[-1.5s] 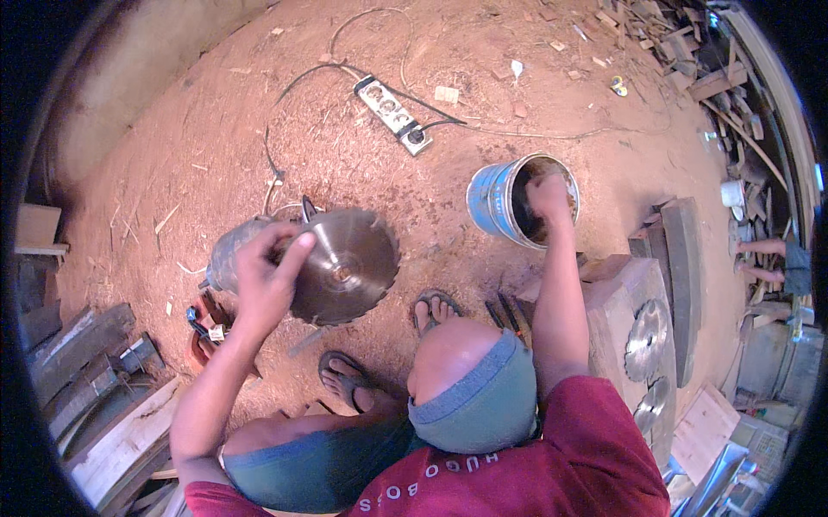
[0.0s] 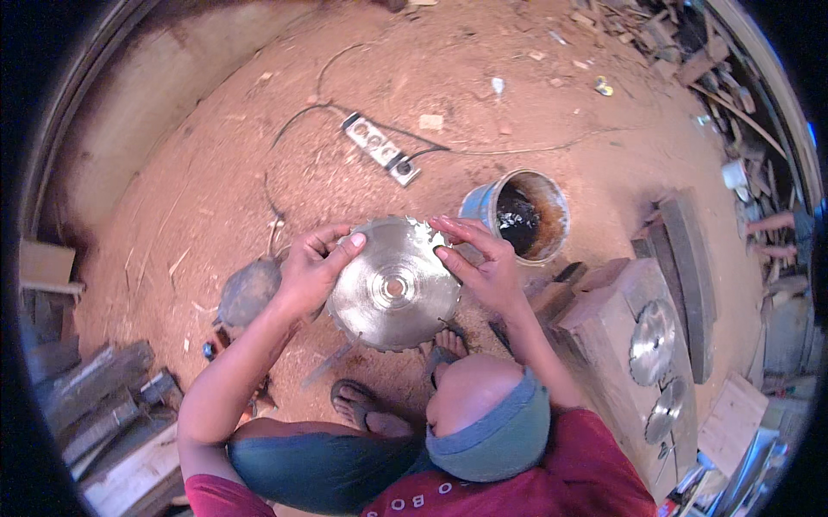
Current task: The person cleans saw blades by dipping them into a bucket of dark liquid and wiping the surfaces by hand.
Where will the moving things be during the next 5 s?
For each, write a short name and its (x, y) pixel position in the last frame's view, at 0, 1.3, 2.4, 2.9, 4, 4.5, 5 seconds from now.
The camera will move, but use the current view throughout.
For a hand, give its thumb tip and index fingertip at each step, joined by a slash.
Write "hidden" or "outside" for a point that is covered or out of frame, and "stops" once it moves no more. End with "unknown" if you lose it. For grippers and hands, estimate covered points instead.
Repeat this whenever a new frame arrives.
steel circular saw blade: (395, 286) (327, 338) (340, 337) (338, 331) (305, 331) (332, 337) (337, 333)
left hand: (362, 236)/(365, 238) (284, 337)/(284, 329) (310, 333)/(310, 332) (311, 326)/(310, 325) (283, 346)/(273, 343) (302, 331)/(301, 331) (308, 326)/(307, 324)
right hand: (442, 253)/(440, 218) (356, 311)/(347, 287) (349, 303)/(352, 301) (346, 296)/(351, 295) (341, 325)/(334, 314) (343, 305)/(346, 303) (346, 299)/(350, 297)

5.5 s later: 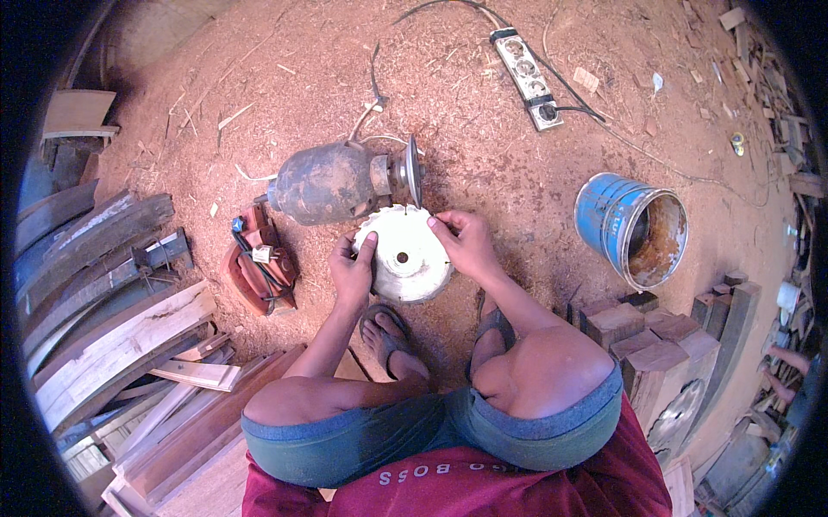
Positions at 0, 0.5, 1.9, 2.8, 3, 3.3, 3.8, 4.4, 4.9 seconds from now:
left hand: (371, 235)/(369, 232) (370, 234)/(368, 231) (370, 233)/(368, 231) (369, 234)/(368, 231) (368, 233)/(367, 231) (357, 243)/(353, 240) (361, 265)/(355, 258) (371, 250)/(368, 241) (378, 243)/(372, 235)
right hand: (431, 222)/(433, 221) (430, 222)/(433, 221) (430, 221)/(431, 222) (429, 221)/(432, 221) (428, 221)/(430, 222) (427, 230)/(429, 227) (428, 257)/(427, 246) (430, 231)/(428, 224) (430, 222)/(430, 220)

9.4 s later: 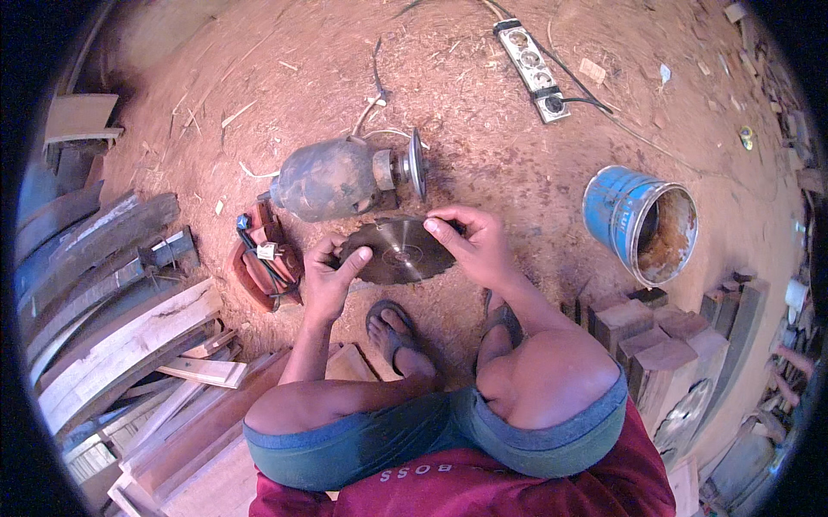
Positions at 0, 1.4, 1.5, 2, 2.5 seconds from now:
left hand: (366, 250)/(361, 244) (386, 235)/(384, 228) stops

